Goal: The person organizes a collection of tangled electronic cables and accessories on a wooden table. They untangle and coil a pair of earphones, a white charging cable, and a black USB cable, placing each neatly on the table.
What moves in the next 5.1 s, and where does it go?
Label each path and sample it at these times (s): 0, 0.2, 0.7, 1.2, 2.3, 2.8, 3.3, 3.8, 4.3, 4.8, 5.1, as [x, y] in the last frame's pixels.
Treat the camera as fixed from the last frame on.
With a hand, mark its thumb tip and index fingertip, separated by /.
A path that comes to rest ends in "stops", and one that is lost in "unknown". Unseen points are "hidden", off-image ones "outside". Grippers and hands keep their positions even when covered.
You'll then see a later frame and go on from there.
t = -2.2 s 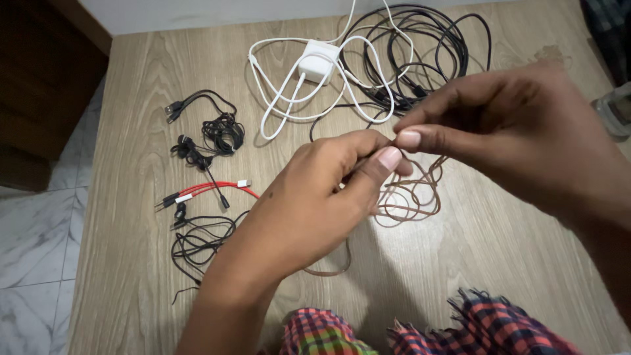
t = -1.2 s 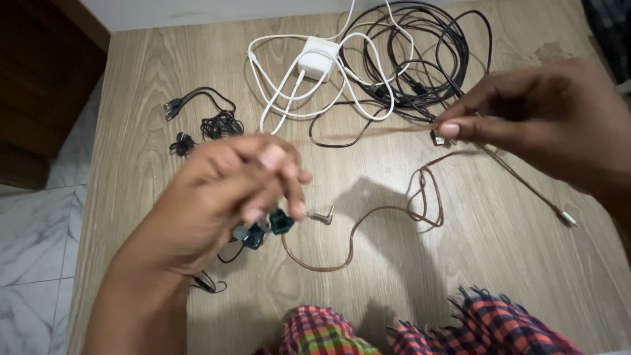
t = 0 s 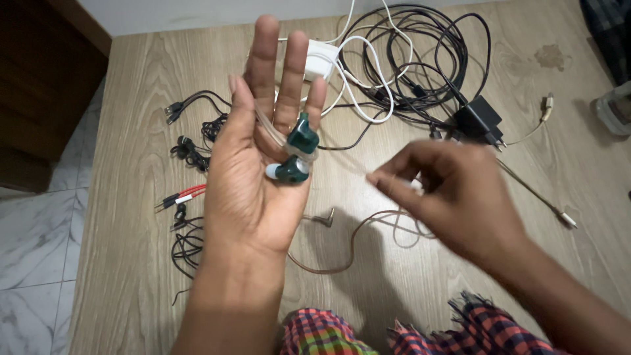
green earphones with brown cable: [299, 156] [311, 164] [333, 148] [372, 197] [381, 203] [384, 208] [389, 181] [366, 159] [352, 186] [392, 196] [393, 194]
left hand: [232, 75]/[257, 32] [255, 87]/[277, 57] [322, 110]/[322, 86] [371, 139]/[396, 147] [355, 126]/[412, 138] [363, 130]/[417, 139] [363, 124]/[406, 96] [287, 98]/[372, 105] [318, 134]/[371, 160] [385, 174]/[399, 225] [391, 161]/[432, 174]
right hand: [378, 181]/[385, 182] [355, 225]/[363, 220] [348, 238]/[351, 228] [395, 181]/[381, 156] [417, 133]/[409, 148] [402, 154]/[378, 150] [377, 195]/[386, 205] [368, 217]/[357, 224] [421, 177]/[432, 185] [443, 100]/[424, 122] [422, 121]/[408, 149]

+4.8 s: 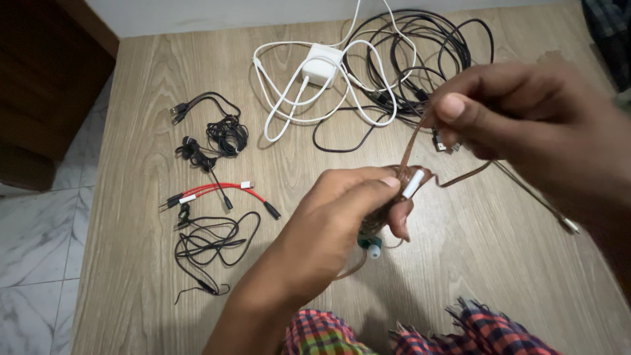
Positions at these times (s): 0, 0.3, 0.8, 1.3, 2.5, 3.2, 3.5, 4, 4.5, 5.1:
green earphones with brown cable: [396, 197] [397, 196] [394, 170] [372, 153] [422, 197] [439, 181] [442, 206] [383, 185] [376, 173] [395, 196]
left hand: [389, 176]/[403, 226] [396, 163]/[436, 176] [392, 116]/[424, 96] [274, 73]/[399, 138] [421, 185]/[428, 237] [443, 184]/[449, 234] [452, 166]/[462, 231] [376, 121]/[394, 166] [372, 153]/[373, 181] [376, 175]/[376, 227]
right hand: [447, 104]/[428, 125] [426, 124]/[412, 152] [366, 199]/[370, 210] [363, 220]/[354, 249] [453, 116]/[437, 149] [409, 199]/[396, 180] [388, 203]/[374, 201] [359, 230]/[353, 244] [371, 235]/[350, 243] [428, 169]/[432, 171]

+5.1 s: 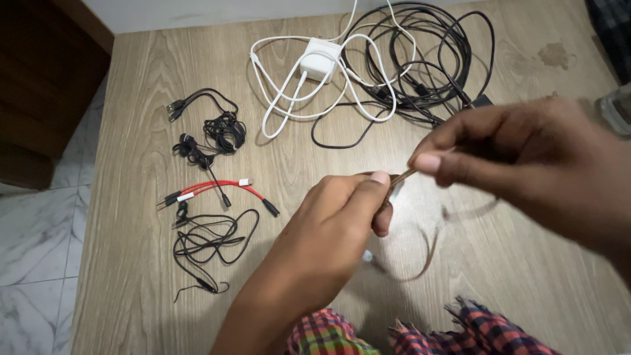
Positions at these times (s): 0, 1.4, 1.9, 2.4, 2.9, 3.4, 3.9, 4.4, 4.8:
green earphones with brown cable: [394, 192] [365, 159] [364, 168] [398, 198] [429, 208] [419, 194] [369, 157] [364, 172] [390, 222]
left hand: [374, 171]/[375, 224] [264, 75]/[390, 152] [326, 120]/[360, 192] [390, 171]/[397, 232] [426, 173]/[422, 249] [414, 135]/[482, 149] [353, 115]/[379, 159] [378, 170]/[372, 197] [388, 183]/[427, 233]
right hand: [428, 164]/[432, 167] [366, 218]/[349, 235] [413, 207]/[412, 212] [435, 118]/[426, 153] [442, 146]/[420, 175] [384, 198]/[382, 198] [361, 233]/[354, 253] [392, 240]/[399, 237] [425, 178]/[425, 183]

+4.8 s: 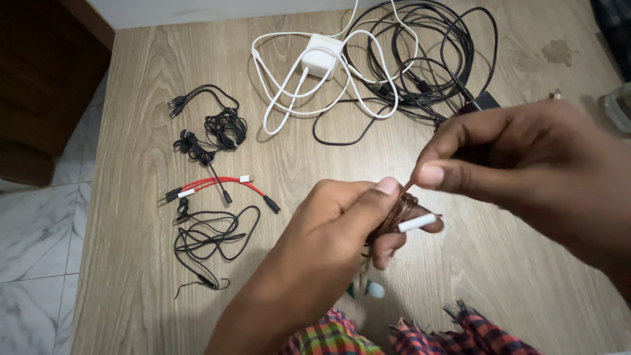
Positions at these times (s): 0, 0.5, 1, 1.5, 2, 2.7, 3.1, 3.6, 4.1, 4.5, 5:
green earphones with brown cable: [392, 219] [407, 201] [356, 163] [355, 173] [359, 187] [365, 210] [369, 204] [379, 198] [375, 206] [373, 201] [367, 199]
left hand: [391, 179]/[430, 229] [380, 141]/[446, 183] [300, 112]/[364, 99] [296, 127]/[363, 115] [303, 140]/[354, 161] [328, 159]/[358, 194] [340, 155]/[386, 202] [341, 166]/[382, 189] [350, 188]/[371, 192] [352, 181]/[352, 200] [342, 169]/[351, 187]
right hand: [428, 175]/[427, 180] [406, 200]/[401, 191] [382, 212]/[367, 208] [411, 175]/[386, 190] [383, 216]/[363, 206] [387, 229]/[360, 216] [391, 200]/[370, 213] [420, 194]/[376, 180] [425, 174]/[390, 185] [411, 181]/[390, 182] [408, 179]/[392, 175]

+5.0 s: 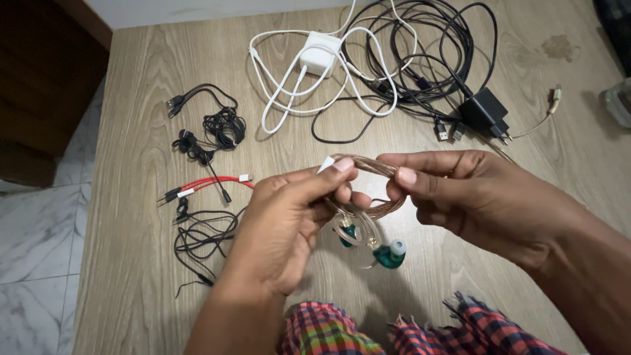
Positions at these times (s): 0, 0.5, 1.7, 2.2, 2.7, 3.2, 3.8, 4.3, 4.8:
green earphones with brown cable: [365, 195] [392, 218] [386, 216] [381, 201] [364, 180] [369, 178] [383, 174] [376, 175] [375, 173]
left hand: [339, 165]/[349, 184] [407, 199]/[392, 232] [363, 160]/[379, 199] [386, 169]/[380, 178] [346, 153]/[339, 162] [356, 150]/[361, 176] [364, 144]/[365, 159] [358, 147]/[367, 170] [356, 148]/[353, 163]
right hand: [407, 175]/[390, 171] [414, 194]/[387, 160] [388, 198]/[369, 170] [410, 169]/[389, 171] [416, 192]/[412, 175] [415, 177]/[411, 170] [398, 179]/[387, 172] [406, 166]/[395, 170] [375, 185]/[387, 148]

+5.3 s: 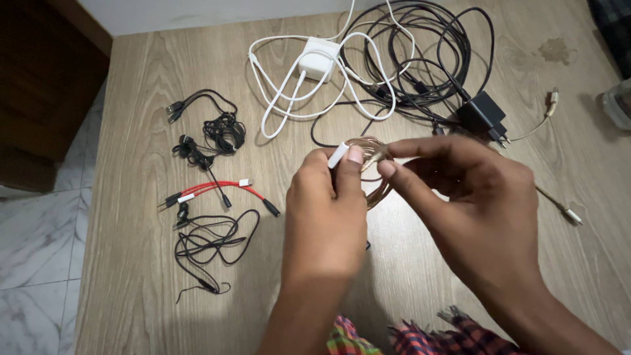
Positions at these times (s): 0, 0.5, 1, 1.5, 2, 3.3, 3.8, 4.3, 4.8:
green earphones with brown cable: [371, 173] [367, 175] [369, 181] [371, 185] [364, 192] [402, 200] [386, 188] [384, 182] [374, 190]
left hand: [354, 149]/[350, 164] [346, 155]/[345, 167] [350, 152]/[348, 166] [358, 149]/[364, 178] [348, 151]/[371, 170] [384, 149]/[413, 180] [374, 150]/[404, 170] [385, 174]/[392, 189] [367, 162]/[374, 178]
right hand: [390, 172]/[396, 155] [370, 194]/[364, 156] [382, 178]/[385, 155] [396, 172]/[389, 151] [374, 203]/[362, 167] [401, 185]/[395, 158] [423, 189]/[388, 168] [394, 186]/[374, 182] [408, 176]/[391, 167]

